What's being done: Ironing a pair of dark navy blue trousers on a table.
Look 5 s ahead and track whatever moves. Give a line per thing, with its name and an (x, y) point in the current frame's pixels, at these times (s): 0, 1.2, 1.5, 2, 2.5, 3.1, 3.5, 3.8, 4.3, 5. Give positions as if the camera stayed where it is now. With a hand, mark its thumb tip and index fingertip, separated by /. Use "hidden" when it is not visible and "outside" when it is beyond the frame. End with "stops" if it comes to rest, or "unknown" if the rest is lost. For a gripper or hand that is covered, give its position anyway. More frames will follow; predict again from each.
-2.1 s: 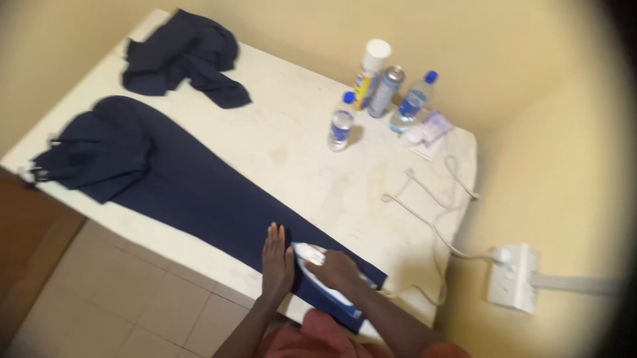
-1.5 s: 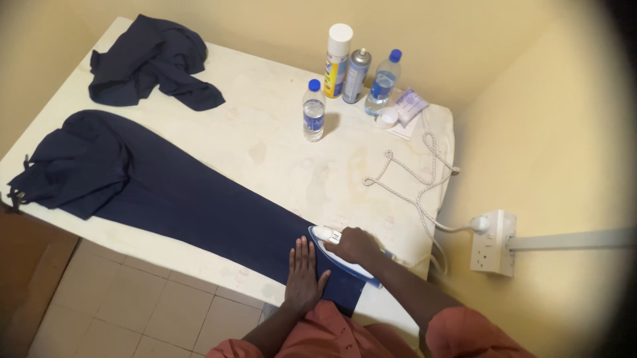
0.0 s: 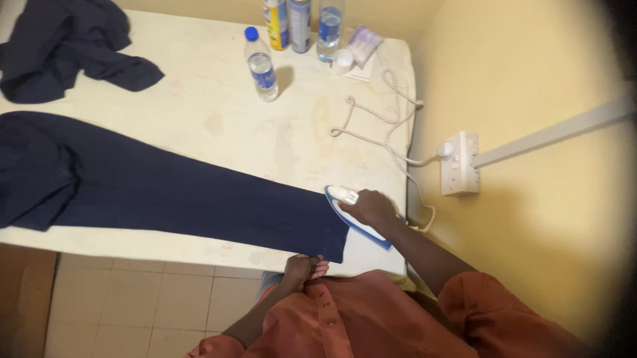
blue and white iron: (358, 215) (374, 272) (364, 273) (365, 267) (367, 277) (372, 257) (382, 287) (320, 264) (365, 265) (314, 208)
dark navy trousers: (149, 194) (162, 191) (163, 194) (155, 202) (155, 204) (155, 203) (153, 186) stops
left hand: (319, 257)/(321, 258) (334, 224)/(326, 224) (320, 228)/(314, 218) (334, 251)/(339, 217) (334, 255)/(340, 216) (340, 250)/(339, 215) (328, 250)/(330, 233) (284, 249)/(282, 242) (277, 242)/(281, 237) (341, 240)/(343, 245)
right hand: (339, 205)/(361, 205) (367, 255)/(372, 274) (352, 254)/(363, 265) (349, 252)/(364, 248) (352, 268)/(366, 265) (358, 241)/(375, 241) (362, 276)/(376, 276) (306, 264)/(320, 254) (349, 257)/(365, 256) (297, 204)/(317, 204)

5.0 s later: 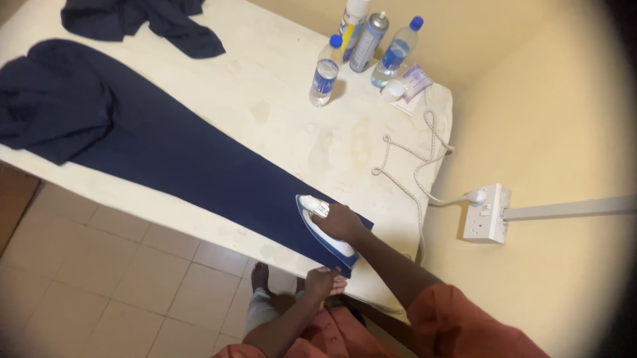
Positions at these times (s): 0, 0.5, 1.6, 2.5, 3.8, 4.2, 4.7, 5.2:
blue and white iron: (326, 229) (363, 233) (374, 228) (398, 224) (353, 231) (378, 254) (279, 200) (274, 185)
left hand: (339, 268)/(338, 273) (350, 248)/(337, 234) (362, 250)/(338, 226) (361, 248)/(337, 224) (310, 201)/(294, 178) (277, 196)/(276, 177) (229, 162)/(230, 151) (215, 150)/(212, 146)
right hand: (313, 220)/(329, 226) (349, 223)/(369, 224) (361, 217)/(382, 223) (383, 208)/(400, 218) (340, 226)/(356, 226) (373, 254)/(383, 250) (258, 198)/(275, 201) (253, 179)/(274, 186)

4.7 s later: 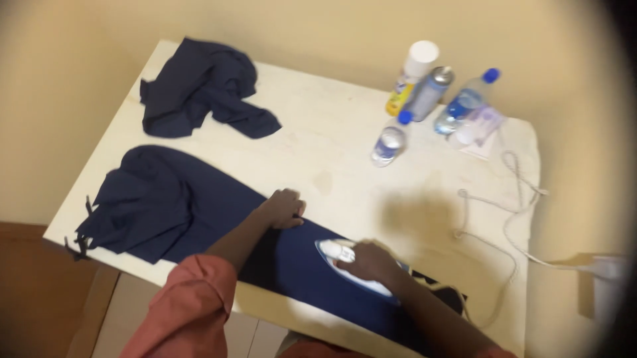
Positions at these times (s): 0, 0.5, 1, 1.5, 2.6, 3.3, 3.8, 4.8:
blue and white iron: (356, 266) (349, 247) (333, 240) (387, 272) (395, 288) (272, 200) (281, 205) (330, 250)
left hand: (300, 223)/(300, 210) (285, 210)/(282, 206) (288, 214)/(296, 203) (328, 226)/(298, 213) (308, 233)/(303, 209) (214, 155)/(190, 144) (209, 151)/(182, 141) (283, 224)/(273, 197)
right hand: (335, 267)/(351, 265) (327, 243)/(348, 246) (310, 232)/(329, 234) (364, 266)/(381, 267) (374, 278)/(385, 270) (254, 192)/(272, 189) (264, 195)/(284, 203) (306, 239)/(327, 242)

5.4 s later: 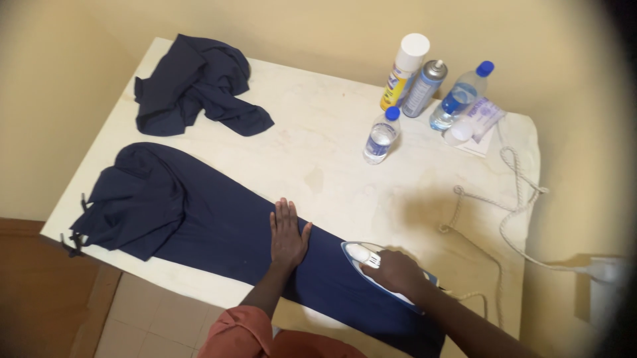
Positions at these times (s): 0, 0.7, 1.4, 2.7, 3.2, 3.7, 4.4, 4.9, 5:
blue and white iron: (384, 273) (297, 240) (230, 183) (377, 255) (390, 277) (441, 291) (367, 324) outside outside
left hand: (311, 224)/(289, 202) (214, 195)/(219, 189) (187, 153)/(191, 139) (295, 187)/(260, 183) (340, 218)/(321, 197) (348, 207)/(322, 187) (315, 300)/(311, 290) (313, 285)/(317, 281) (316, 289)/(319, 285)
right hand: (362, 268)/(379, 266) (277, 239)/(301, 231) (228, 178)/(250, 188) (352, 253)/(372, 253) (366, 276)/(383, 271) (424, 277)/(442, 281) (350, 313)/(375, 306) (388, 336)/(416, 331) (403, 348)/(432, 343)

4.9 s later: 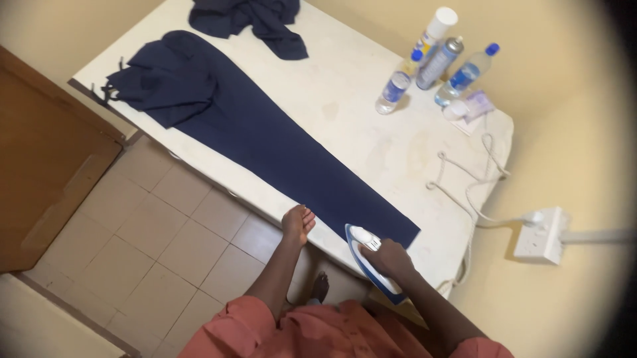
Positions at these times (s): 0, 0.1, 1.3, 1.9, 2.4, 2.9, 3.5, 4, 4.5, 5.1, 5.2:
blue and white iron: (374, 261) (382, 272) (437, 267) (443, 256) stops
clear water bottle with blue cap: (396, 86) (396, 86) (396, 86) (382, 83) (236, 167) (262, 214) (248, 196) (150, 172) (111, 146) (93, 134) (91, 131)
dark navy trousers: (264, 139) (264, 139) (264, 139) (264, 139) (264, 139) (264, 139) (264, 139) (250, 152) (246, 148) (240, 144) (235, 139)
left hand: (302, 206)/(305, 206) (303, 210)/(305, 210) (367, 127)/(354, 90) (387, 102)/(376, 81) (246, 191)/(240, 168) (268, 234)/(263, 204) (159, 142)/(149, 116) (158, 101)/(155, 99) (150, 91)/(154, 96) (150, 101)/(155, 104) (141, 112)/(155, 102)
right hand: (360, 248)/(380, 255) (369, 260)/(390, 267) (431, 300)/(433, 301) (361, 244)/(386, 240) (372, 245)/(380, 255) (278, 240)/(291, 221) (236, 198)/(256, 203) (133, 178)/(162, 189) (99, 151)/(137, 158) (81, 136)/(116, 151) (80, 136)/(116, 149)

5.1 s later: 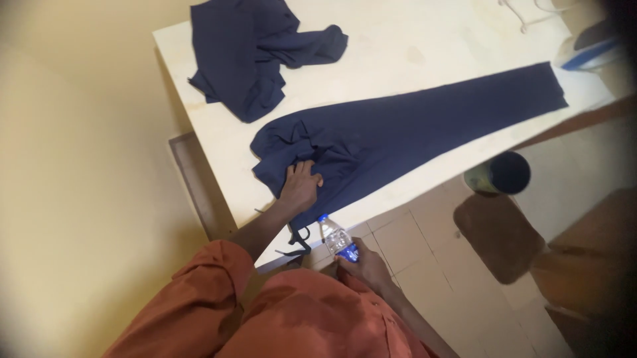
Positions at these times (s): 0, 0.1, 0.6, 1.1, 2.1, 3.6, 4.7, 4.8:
clear water bottle with blue cap: (342, 247) (334, 248) (354, 236) (371, 223) (429, 181) (514, 137) (548, 114) (545, 110)
dark navy trousers: (398, 136) (391, 137) (389, 116) stops
left hand: (313, 186)/(319, 183) (323, 199)/(317, 182) (316, 206)/(316, 176) (318, 208)/(316, 173) (363, 186)/(365, 166) (428, 141)/(425, 136) (447, 113)/(434, 115) (449, 111)/(438, 113)
right hand: (336, 258)/(351, 240) (330, 260)/(345, 240) (343, 243)/(362, 227) (362, 227)/(379, 215) (423, 187)/(432, 178) (506, 142)/(512, 136) (542, 119)/(545, 113) (540, 118)/(542, 111)

